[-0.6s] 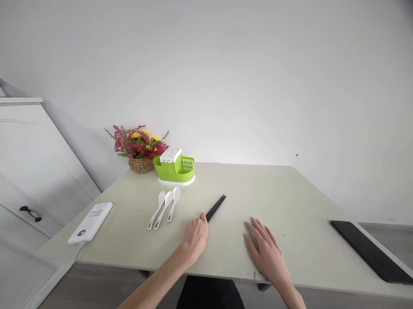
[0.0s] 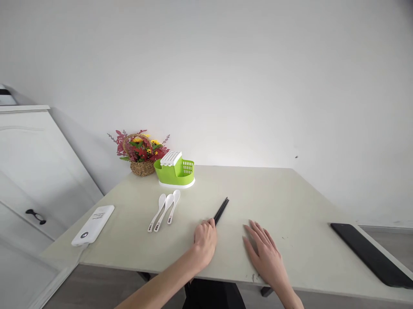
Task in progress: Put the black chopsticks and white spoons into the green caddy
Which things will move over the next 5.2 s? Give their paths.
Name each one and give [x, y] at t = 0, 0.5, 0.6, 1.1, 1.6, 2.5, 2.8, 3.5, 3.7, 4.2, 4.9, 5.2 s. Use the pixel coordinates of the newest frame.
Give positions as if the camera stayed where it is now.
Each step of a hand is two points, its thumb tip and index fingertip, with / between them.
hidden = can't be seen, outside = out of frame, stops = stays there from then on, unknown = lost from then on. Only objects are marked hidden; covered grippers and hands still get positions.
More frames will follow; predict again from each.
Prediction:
green plastic caddy: [175, 172] [175, 172] [175, 172] [175, 172] [175, 172] [175, 172] [175, 172] [175, 172] [178, 172] [185, 173] [238, 178] [239, 179]
black chopsticks: [218, 215] [214, 224] stops
bunch of white spoons: [165, 209] [165, 209] [165, 209] [168, 208] [167, 208] [239, 213] [241, 214] [242, 221] stops
left hand: [212, 233]/[212, 227] [205, 228]/[197, 221] [190, 222]/[181, 215] [174, 217]/[157, 210] [169, 214]/[162, 212] [234, 221]/[233, 222] [237, 224]/[237, 225] [230, 203]/[224, 198] [189, 162]/[184, 158] [187, 167]/[184, 158] [249, 175]/[247, 165] [236, 175]/[236, 168]

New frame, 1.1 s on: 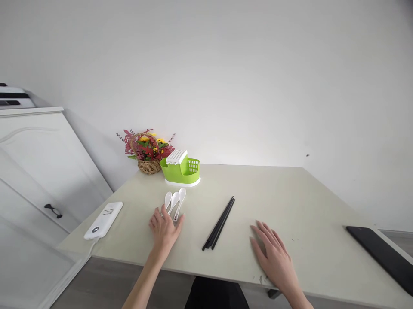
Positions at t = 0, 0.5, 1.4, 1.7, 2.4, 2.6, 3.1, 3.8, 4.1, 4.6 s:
green plastic caddy: [181, 171] [181, 171] [181, 171] [181, 171] [181, 171] [183, 170] [190, 171] [244, 177] stops
bunch of white spoons: [174, 205] [173, 205] [246, 212] [248, 214] [249, 220] stops
left hand: [180, 215]/[163, 207] [175, 211]/[168, 209] [240, 220]/[239, 222] [244, 223]/[244, 225] [236, 202]/[229, 197] [194, 160]/[189, 156] [192, 165]/[189, 156] [256, 174]/[254, 163] [243, 173]/[242, 166] [212, 223]/[208, 230]

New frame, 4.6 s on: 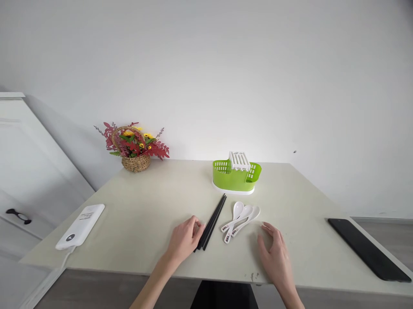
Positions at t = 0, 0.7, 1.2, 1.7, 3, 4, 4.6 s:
black chopsticks: [212, 223] [212, 223] [212, 223] [211, 217] [194, 215] stops
pair of black chopsticks: hidden hidden hidden hidden [216, 207] [197, 213] [190, 209]
left hand: [204, 224]/[200, 231] [205, 234]/[201, 232] [204, 233]/[200, 237] [202, 229]/[199, 235] [190, 232]/[192, 243] [199, 230]/[200, 232] unknown
right hand: [261, 235]/[264, 225] [261, 235]/[263, 226] [260, 234]/[262, 227] [259, 232]/[261, 226] [210, 202]/[209, 206] [193, 203]/[200, 215] [190, 205]/[205, 219]

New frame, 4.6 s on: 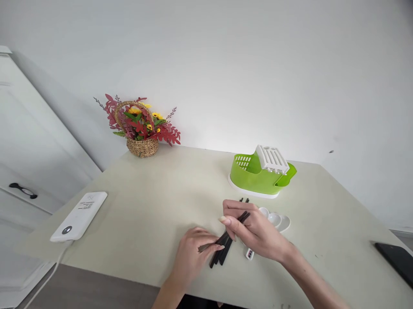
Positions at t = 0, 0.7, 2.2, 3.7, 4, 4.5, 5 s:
pair of black chopsticks: [225, 233] [223, 231] [251, 154] [253, 150] stops
pair of black chopsticks: hidden hidden [223, 233] [221, 220] [211, 223] [195, 213] [209, 208]
right hand: [219, 220]/[238, 240] [233, 224]/[231, 227] [256, 135]/[260, 142] [280, 278]/[291, 298] outside outside outside

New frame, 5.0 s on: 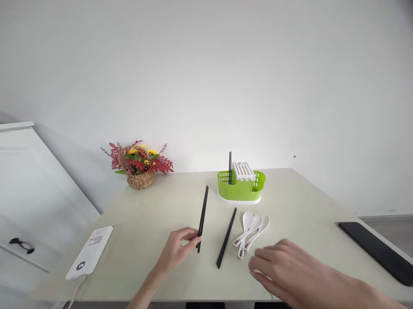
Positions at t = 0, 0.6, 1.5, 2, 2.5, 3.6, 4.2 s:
black chopsticks: [226, 238] [226, 238] [226, 238] [226, 238] [226, 238] [227, 224] [218, 215]
pair of black chopsticks: [203, 219] [213, 226] [216, 204] [227, 163] [225, 169] stops
left hand: [201, 236]/[202, 241] [213, 240]/[212, 248] [211, 242]/[211, 234] [205, 230]/[202, 217] [204, 229]/[203, 218] [218, 236]/[219, 236] [218, 225]/[219, 227]
right hand: [256, 268]/[265, 281] [211, 210]/[214, 222] [221, 187]/[223, 195] [226, 148]/[231, 155] [225, 151]/[227, 151] [291, 237]/[289, 242] [266, 230]/[261, 230]

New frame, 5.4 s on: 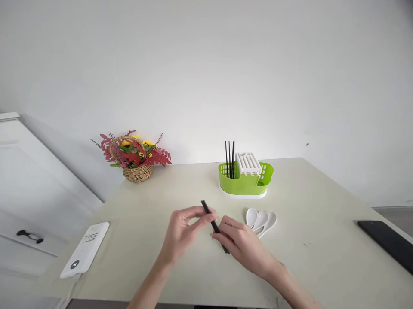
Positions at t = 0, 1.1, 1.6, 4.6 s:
black chopsticks: [215, 227] [224, 160] stops
left hand: [214, 214]/[215, 217] [228, 148]/[223, 150] [208, 165]/[207, 170] [201, 233]/[200, 247]
right hand: [216, 234]/[220, 245] [296, 226]/[293, 238] [285, 221]/[282, 224] [263, 195]/[263, 200]

